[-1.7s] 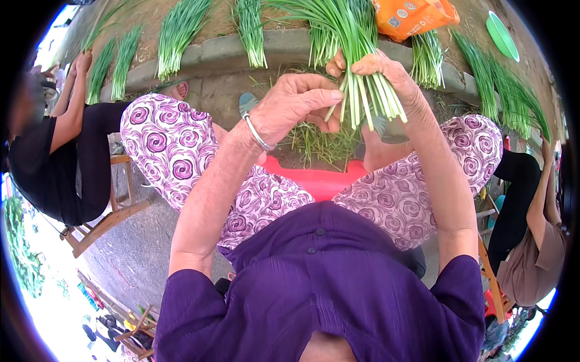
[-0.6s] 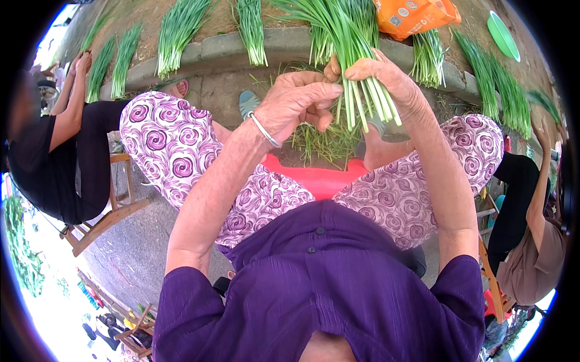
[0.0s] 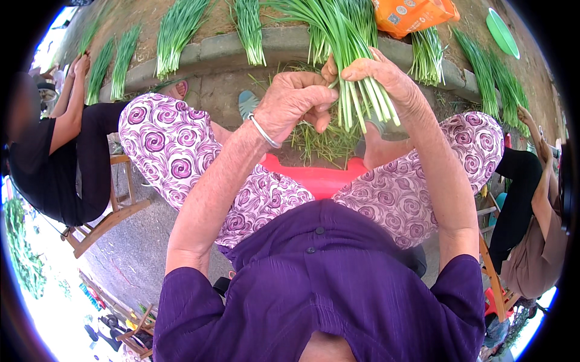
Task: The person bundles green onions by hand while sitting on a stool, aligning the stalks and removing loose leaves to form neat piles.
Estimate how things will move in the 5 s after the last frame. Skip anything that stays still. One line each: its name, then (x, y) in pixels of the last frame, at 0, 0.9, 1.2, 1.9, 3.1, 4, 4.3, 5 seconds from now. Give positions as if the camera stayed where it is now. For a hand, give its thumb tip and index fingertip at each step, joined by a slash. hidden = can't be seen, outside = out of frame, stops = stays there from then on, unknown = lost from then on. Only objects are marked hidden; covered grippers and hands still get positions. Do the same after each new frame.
bunch of green onions: (347, 45) (305, 49) (295, 49) (283, 47) (290, 11) (294, 18) (291, 21) (259, 27)
left hand: (335, 92)/(330, 101) (321, 55)/(336, 66) (296, 34)/(323, 44) (316, 35)/(312, 42) outside outside outside outside
right hand: (351, 69)/(337, 74) (331, 94)/(333, 90) (322, 101)/(319, 98) (291, 115)/(288, 101) (279, 12)/(277, 9) (271, 11)/outside (268, 8)/outside (272, 66)/(264, 52)

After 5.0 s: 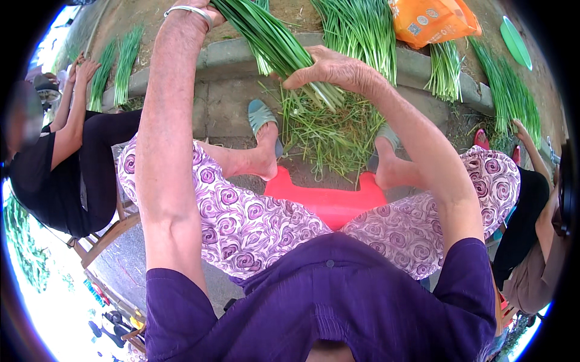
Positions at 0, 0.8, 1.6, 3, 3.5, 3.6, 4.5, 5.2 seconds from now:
bunch of green onions: (270, 41) (287, 57) (284, 32) (363, 30) stops
bunch of green onions: (260, 45) (260, 45) (260, 45) (260, 45) (260, 45) (260, 45) (262, 21) outside
left hand: outside (282, 23)/(302, 32) (282, 5)/(284, 12) (296, 59)/(294, 62) (268, 66)/(268, 68) (257, 66)/(256, 68) (273, 58)/(263, 64) outside/(299, 9)
right hand: (285, 90)/(276, 68) (281, 69)/(278, 84) (301, 65)/(304, 65) (358, 43)/(365, 47) (370, 39)/(370, 44) (362, 43)/(361, 48) (305, 85)/(306, 90) (337, 14)/(338, 27)

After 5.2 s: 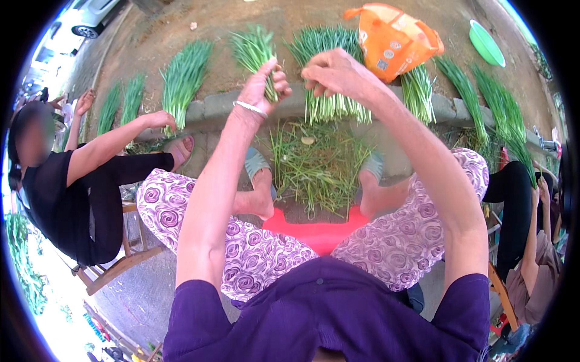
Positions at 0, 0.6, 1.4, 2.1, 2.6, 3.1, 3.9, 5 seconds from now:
bunch of green onions: (259, 59) (351, 107) (340, 123) (337, 147) (265, 120) (264, 112) (274, 128) (280, 135)
left hand: (274, 58)/(277, 68) (357, 168)/(350, 175) (337, 140)/(357, 140) (349, 171)/(363, 164) (278, 98)/(285, 99) (285, 103)/(298, 94) (284, 106)/(299, 102) (293, 113)/(298, 101)
right hand: (305, 71)/(309, 81) (350, 94)/(328, 94) (323, 111)/(323, 106) (319, 110)/(307, 109) (314, 133)/(315, 136) (299, 160)/(297, 160) (296, 177)/(300, 171) (304, 150)/(310, 150)

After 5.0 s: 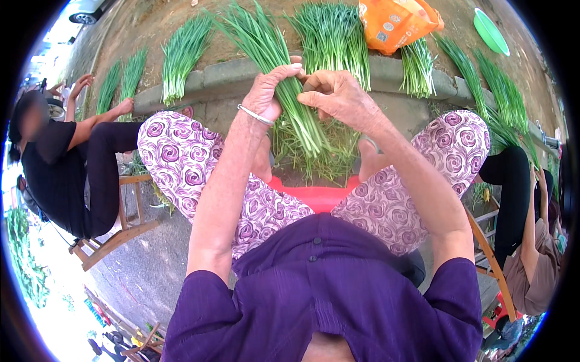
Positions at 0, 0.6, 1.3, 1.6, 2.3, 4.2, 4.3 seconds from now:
bunch of green onions: (279, 77) (267, 75) (273, 76) (273, 76) (280, 78) (287, 79) (287, 79)
left hand: (292, 66)/(297, 58) (268, 61)/(288, 45) (272, 63)/(294, 45) (276, 64)/(297, 47) (285, 67)/(306, 58) (294, 65)/(298, 62) (295, 64)/(298, 61)
right hand: (303, 97)/(309, 100) (303, 110)/(308, 115) (318, 100)/(316, 106) (320, 94)/(319, 103) (320, 97)/(320, 104) (314, 92)/(318, 98) (314, 94)/(318, 98)

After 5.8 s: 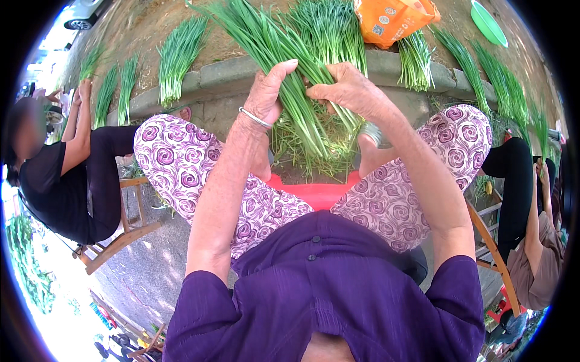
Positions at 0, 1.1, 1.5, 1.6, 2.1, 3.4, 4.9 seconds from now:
bunch of green onions: (288, 72) (283, 71) (287, 72) (286, 72) (237, 74) (287, 68) (284, 73)
left hand: (293, 63)/(298, 59) (295, 66)/(299, 64) (296, 62)/(305, 65) (296, 62)/(305, 66) (232, 44)/(245, 39) (292, 61)/(294, 56) (273, 51)/(281, 57)
right hand: (312, 92)/(318, 98) (316, 86)/(321, 91) (318, 83)/(321, 89) (320, 79)/(322, 88) (355, 50)/(357, 59) (313, 74)/(317, 81) (299, 112)/(306, 102)

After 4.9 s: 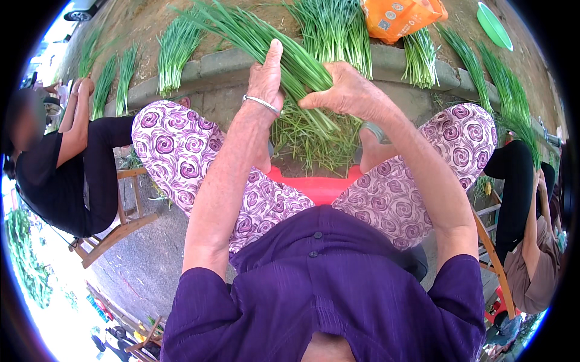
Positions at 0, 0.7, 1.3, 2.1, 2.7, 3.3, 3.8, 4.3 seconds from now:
left hand: (278, 40)/(285, 48) (299, 51)/(300, 42) (300, 56)/(298, 44) (279, 39)/(293, 42) (276, 46)/(282, 51) (285, 45)/(292, 49) (293, 51)/(296, 49) (293, 49)/(296, 46)
right hand: (304, 104)/(311, 93) (319, 75)/(324, 81) (310, 79)/(318, 78) (324, 76)/(322, 78) (312, 96)/(315, 99) (318, 88)/(324, 93) (317, 85)/(324, 85) (321, 84)/(324, 83)

